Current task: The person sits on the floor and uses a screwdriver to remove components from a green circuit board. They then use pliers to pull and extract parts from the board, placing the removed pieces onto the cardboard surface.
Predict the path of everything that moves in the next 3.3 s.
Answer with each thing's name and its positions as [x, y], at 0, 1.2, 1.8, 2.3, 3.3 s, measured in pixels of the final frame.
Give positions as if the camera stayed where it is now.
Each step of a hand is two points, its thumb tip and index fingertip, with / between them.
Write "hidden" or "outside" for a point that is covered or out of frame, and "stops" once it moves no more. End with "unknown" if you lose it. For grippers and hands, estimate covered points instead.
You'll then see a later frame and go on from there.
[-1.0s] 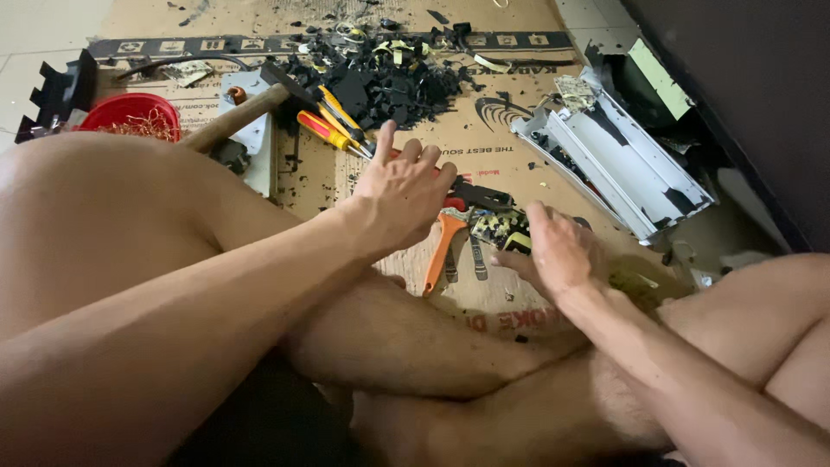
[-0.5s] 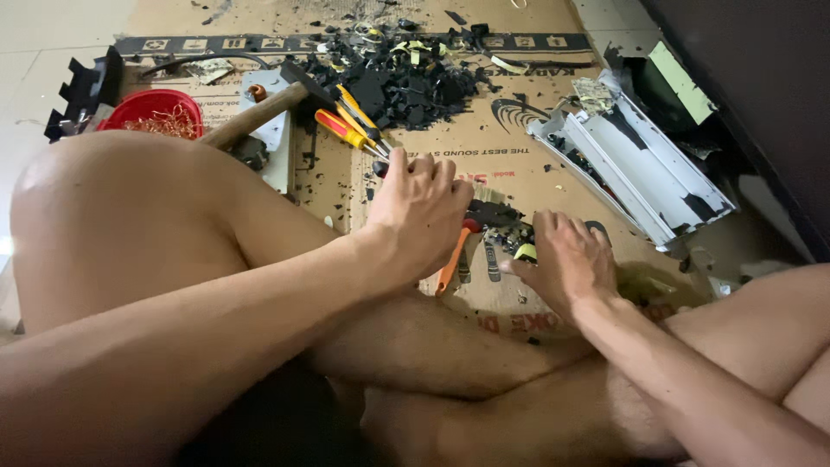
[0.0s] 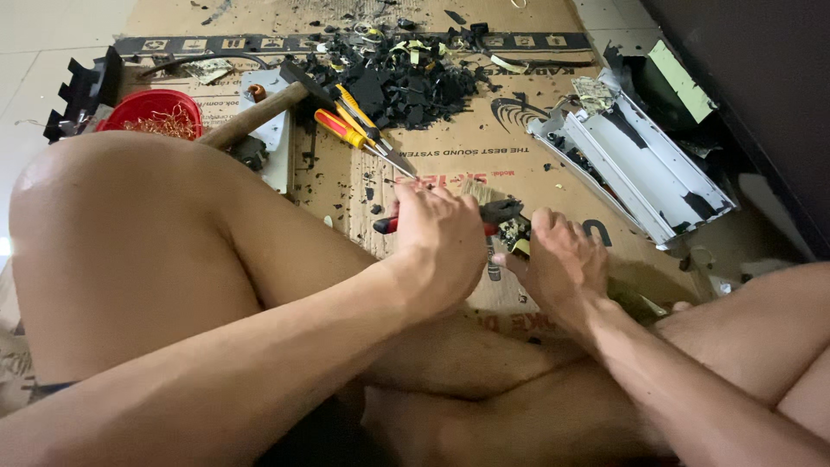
red and black pliers: [464, 218] [450, 209] [405, 186] [389, 221] [389, 221]
green circuit board: [538, 252] [564, 244] stops
small dark component: hidden hidden [528, 223] [481, 237] [489, 242]
left hand: [471, 230]/[444, 227] [422, 230]/[439, 223] [399, 209]/[395, 207] [486, 254]/[479, 250] [487, 247]/[480, 235]
right hand: [501, 266]/[540, 244] [508, 227]/[509, 190] [515, 234]/[510, 226] [472, 247]/[484, 240] [489, 232]/[482, 239]

